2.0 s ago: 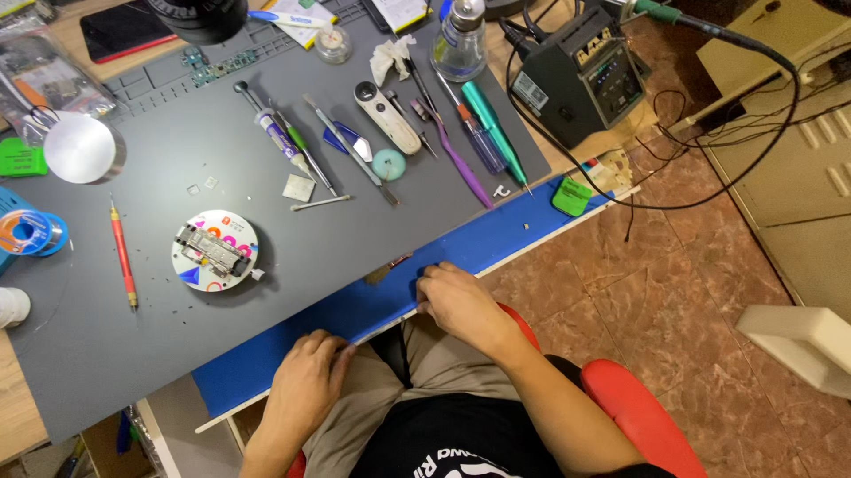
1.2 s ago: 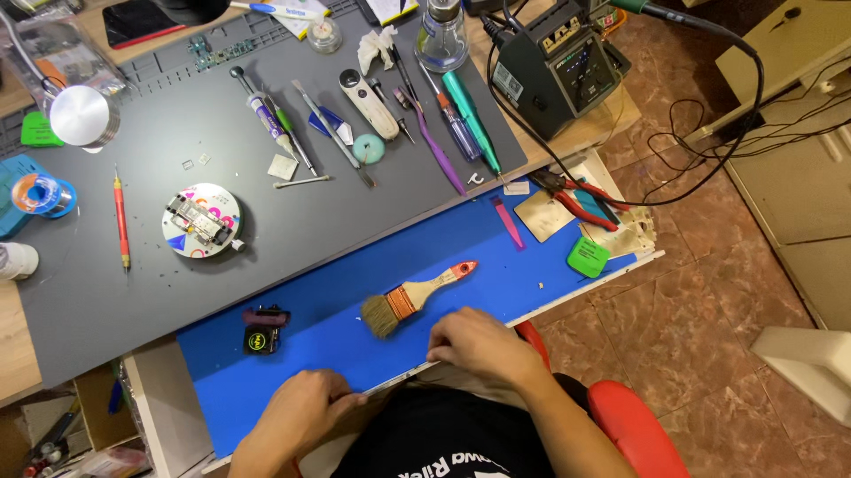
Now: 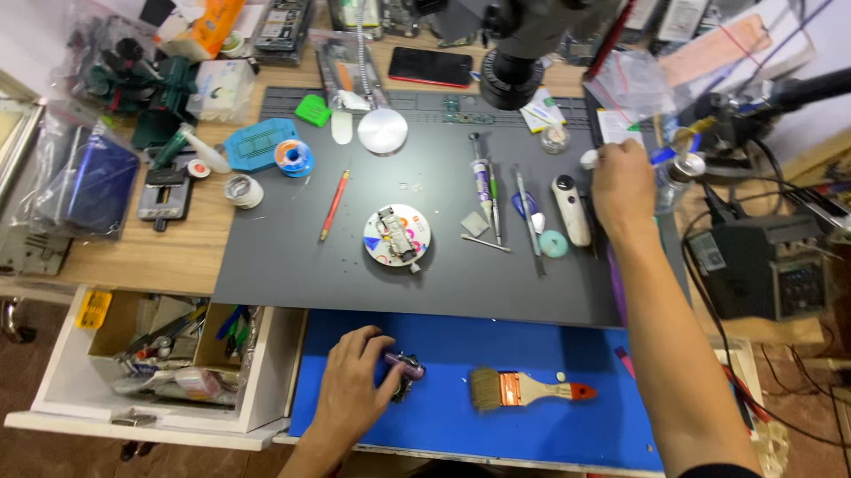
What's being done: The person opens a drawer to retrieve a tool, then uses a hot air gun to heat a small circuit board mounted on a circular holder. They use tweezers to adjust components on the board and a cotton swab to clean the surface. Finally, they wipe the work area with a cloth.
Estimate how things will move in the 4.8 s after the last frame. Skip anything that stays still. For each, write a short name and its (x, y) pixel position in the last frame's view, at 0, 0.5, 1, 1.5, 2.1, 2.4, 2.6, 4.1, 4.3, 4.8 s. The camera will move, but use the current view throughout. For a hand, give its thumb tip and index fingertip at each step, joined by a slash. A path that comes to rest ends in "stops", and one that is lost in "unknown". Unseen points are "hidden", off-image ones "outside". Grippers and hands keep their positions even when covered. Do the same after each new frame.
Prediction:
white tool drawer: (160, 365) (160, 365) (160, 365) (155, 356) (128, 359) (101, 361) (101, 361) (145, 344) (155, 309) (79, 278)
thin blue-handled brush: hidden hidden hidden hidden hidden hidden hidden (163, 319) (307, 286) (317, 264)
crumpled white tissue: (592, 158) (620, 159) stops
left hand: (400, 366)/(391, 342) (236, 329)/(236, 317) (58, 359)/(70, 343) (70, 359)/(78, 353) (109, 363)/(113, 361) (90, 357)/(94, 355) (89, 359)/(87, 356) (136, 367)/(127, 347) (176, 319)/(157, 307) (330, 271)/(339, 262)
right hand: (602, 162)/(604, 164) (478, 199)/(485, 209) (273, 296)/(268, 292) (202, 455)/(204, 435) (197, 446)/(204, 433) (178, 430)/(190, 421) (174, 345)/(165, 342) (191, 333)/(203, 314) (308, 314)/(316, 293) (385, 318)/(386, 303)

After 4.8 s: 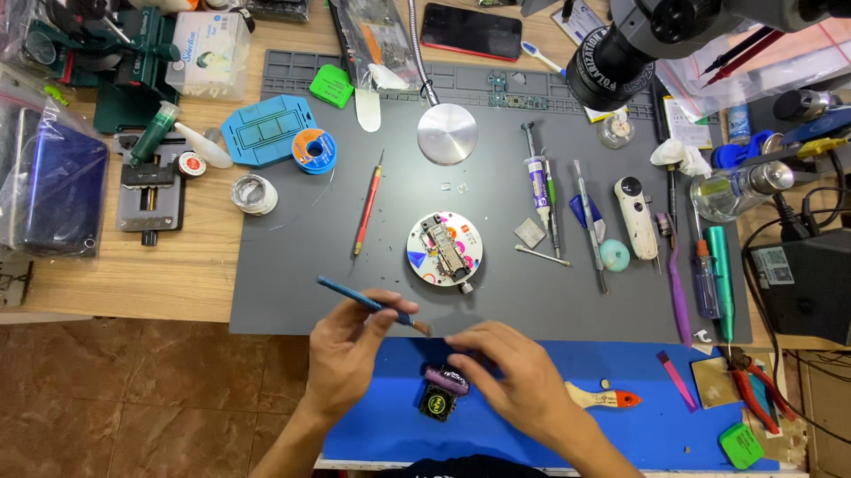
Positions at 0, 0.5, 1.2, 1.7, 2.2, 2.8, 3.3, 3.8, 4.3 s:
blue-lined pull-out tray: (558, 402) (554, 371) (525, 341) stops
thin blue-handled brush: (372, 304) (389, 235) (387, 220) (364, 224) (390, 211) (379, 217) (388, 234) (390, 244) (399, 245)
left hand: (389, 313)/(396, 299) (410, 239)/(410, 218) (404, 223)/(407, 207) (383, 225)/(388, 211) (407, 225)/(403, 187) (395, 227)/(388, 202) (408, 240)/(403, 216) (410, 248)/(408, 231) (418, 255)/(417, 234)
right hand: (452, 361)/(450, 342) (562, 393)/(561, 384) (492, 238)/(482, 228) (437, 284)/(465, 205) (458, 283)/(471, 197) (610, 220)/(635, 187) outside unknown

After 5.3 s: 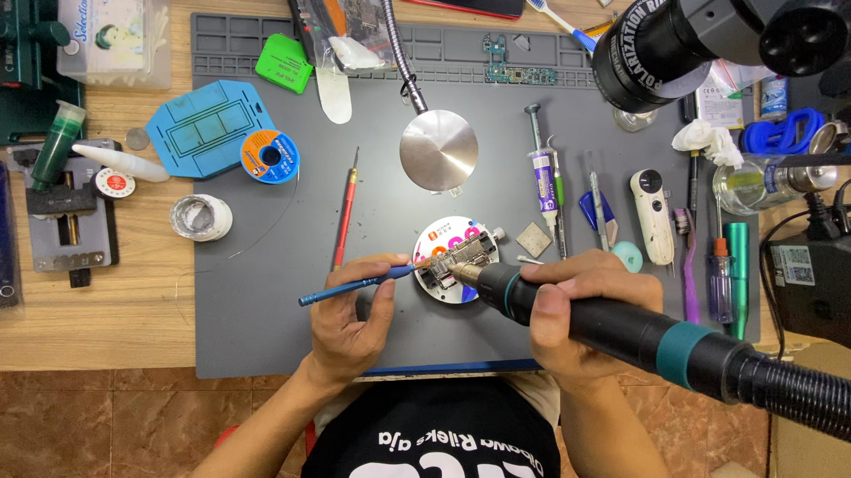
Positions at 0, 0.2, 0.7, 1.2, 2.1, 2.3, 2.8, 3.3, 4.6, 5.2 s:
thin blue-handled brush: (364, 283) (369, 282) (370, 283) (382, 285) (385, 284) (393, 282) (400, 284) (397, 286) (396, 284) (389, 288)
black and teal hot air gun: (605, 325) (606, 328) (608, 326) (616, 330) (626, 344) (626, 345) (628, 346) (626, 348) (633, 349) (640, 352)
left hand: (392, 284)/(388, 269) (397, 285)/(393, 269) (400, 286)/(396, 270) (409, 290)/(408, 275) (413, 285)/(411, 270) (420, 285)/(419, 270) (422, 287)/(421, 273) (420, 286)/(419, 270) (417, 290)/(415, 270) (415, 294)/(412, 273)
right hand: (543, 280)/(572, 289) (542, 281)/(572, 289) (547, 280)/(575, 290) (555, 281)/(585, 292) (566, 293)/(597, 304) (567, 296)/(596, 305) (567, 296)/(596, 306) (565, 294)/(595, 302) (579, 301)/(613, 304) (583, 302)/(618, 303)

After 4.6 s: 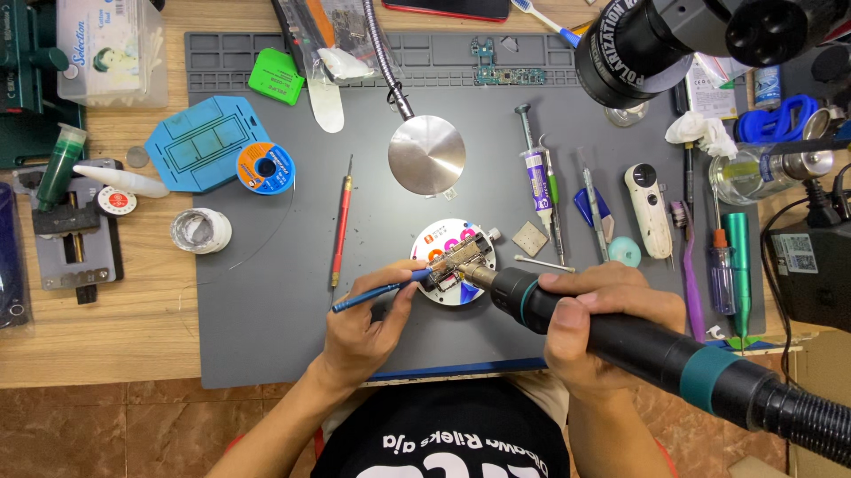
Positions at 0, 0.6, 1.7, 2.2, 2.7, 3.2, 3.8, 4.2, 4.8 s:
black and teal hot air gun: (622, 343) (629, 345) (618, 353) (627, 359) (627, 360) (626, 361) (630, 367) stops
right hand: (567, 297)/(601, 299) (570, 298)/(606, 297) (560, 306)/(596, 306) (566, 311)/(606, 312) (567, 313)/(605, 313) (565, 315)/(602, 316) (566, 319)/(605, 319) (576, 321)/(611, 324) (568, 322)/(605, 320)

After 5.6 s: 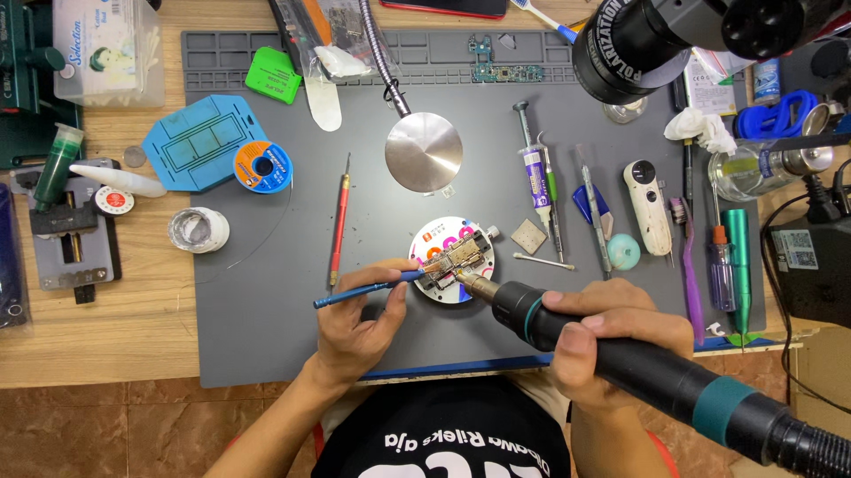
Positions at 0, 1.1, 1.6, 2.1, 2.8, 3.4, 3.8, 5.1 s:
thin blue-handled brush: (376, 287) (379, 288) (381, 295) (389, 298) (382, 294) (394, 294) stops
black and teal hot air gun: (632, 366) (612, 366) (615, 369) (620, 372) (622, 357) (625, 359) (655, 375) (619, 361)
left hand: (404, 293)/(396, 274) (404, 292)/(396, 278) (405, 298)/(399, 284) (411, 302)/(404, 287) (411, 297)/(404, 278) (416, 298)/(412, 279) stops
right hand: (571, 319)/(608, 317) (551, 320)/(585, 319) (554, 322)/(589, 320) (558, 326)/(592, 325) (562, 310)/(600, 312) (562, 312)/(599, 311) (600, 331)/(633, 326) (560, 314)/(598, 314)

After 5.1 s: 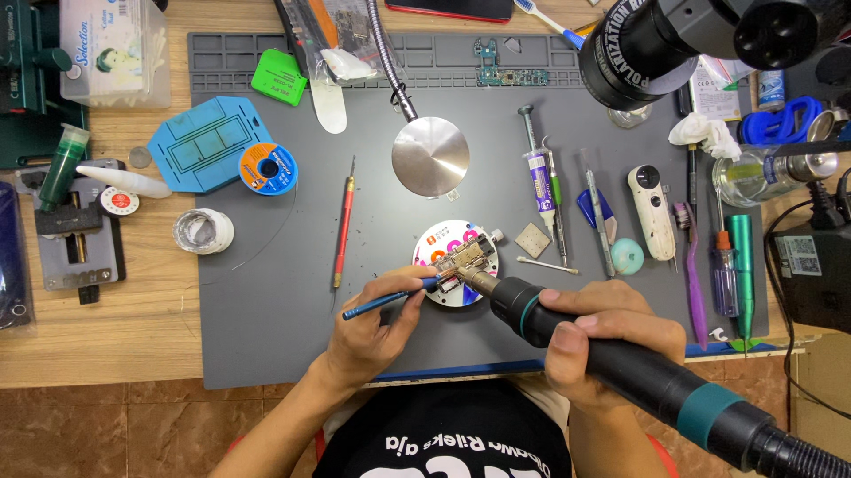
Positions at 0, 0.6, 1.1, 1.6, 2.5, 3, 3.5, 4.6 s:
thin blue-handled brush: (398, 295) (398, 295) (397, 295) (398, 294) (392, 292) (386, 293) (374, 294) (400, 295)
left hand: (420, 302)/(417, 282) (418, 300)/(416, 281) (420, 303)/(418, 283) (420, 301)/(418, 282) (416, 300)/(413, 281) (414, 300)/(409, 281) (403, 298)/(394, 283) (422, 302)/(417, 281)

